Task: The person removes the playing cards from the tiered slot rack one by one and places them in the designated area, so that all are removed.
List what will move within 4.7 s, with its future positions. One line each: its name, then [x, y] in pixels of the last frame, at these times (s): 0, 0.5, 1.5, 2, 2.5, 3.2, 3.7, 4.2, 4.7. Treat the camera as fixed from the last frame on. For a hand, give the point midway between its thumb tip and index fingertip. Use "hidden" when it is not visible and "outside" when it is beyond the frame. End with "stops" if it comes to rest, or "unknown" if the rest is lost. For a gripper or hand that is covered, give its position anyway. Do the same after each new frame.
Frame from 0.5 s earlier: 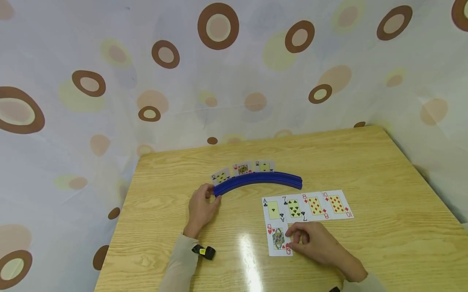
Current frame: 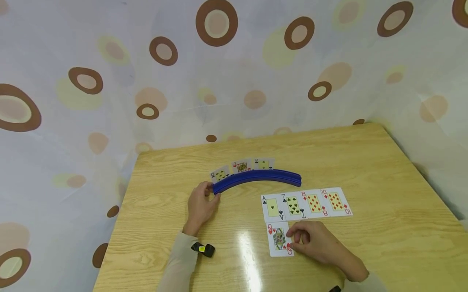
two of spades playing card: [264, 165] [264, 165] [264, 165] [264, 165] [264, 165] [272, 170] [277, 182] [286, 196] [293, 205]
right hand: [291, 239] [290, 237] [279, 184] [279, 168] [278, 165] [285, 171] [291, 183] [300, 194] [307, 204]

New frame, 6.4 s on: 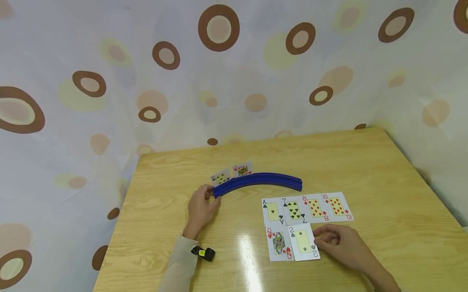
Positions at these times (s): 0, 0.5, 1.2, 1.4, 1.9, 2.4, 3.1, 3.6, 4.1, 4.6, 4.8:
jack of hearts playing card: [243, 170] [243, 170] [243, 170] [243, 170] [243, 170] [243, 170] [244, 171] [246, 170] [262, 176] [270, 184] [275, 189]
right hand: [315, 234] [315, 232] [311, 233] [308, 227] [288, 202] [267, 180] [256, 171] [259, 168] [274, 174] [283, 180] [287, 184]

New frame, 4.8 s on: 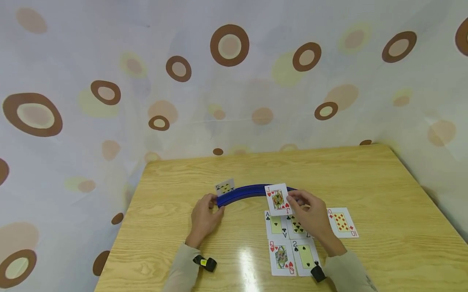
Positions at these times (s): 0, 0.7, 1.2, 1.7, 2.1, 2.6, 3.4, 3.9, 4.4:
jack of hearts playing card: [279, 200] [293, 214] [305, 224] [316, 235] [323, 243] [331, 250] [330, 254] stops
right hand: [290, 195] [305, 208] [317, 217] [328, 227] [334, 235] [341, 239] [342, 243] [334, 233] [308, 213]

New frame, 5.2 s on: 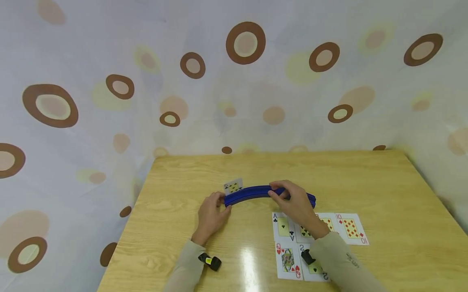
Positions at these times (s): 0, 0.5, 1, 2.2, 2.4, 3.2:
five of clubs playing card: [233, 187] [233, 187] [234, 188] [262, 193] [272, 198] [304, 221]
right hand: [273, 188] [251, 183] [247, 186] [276, 190] [286, 194] [315, 214]

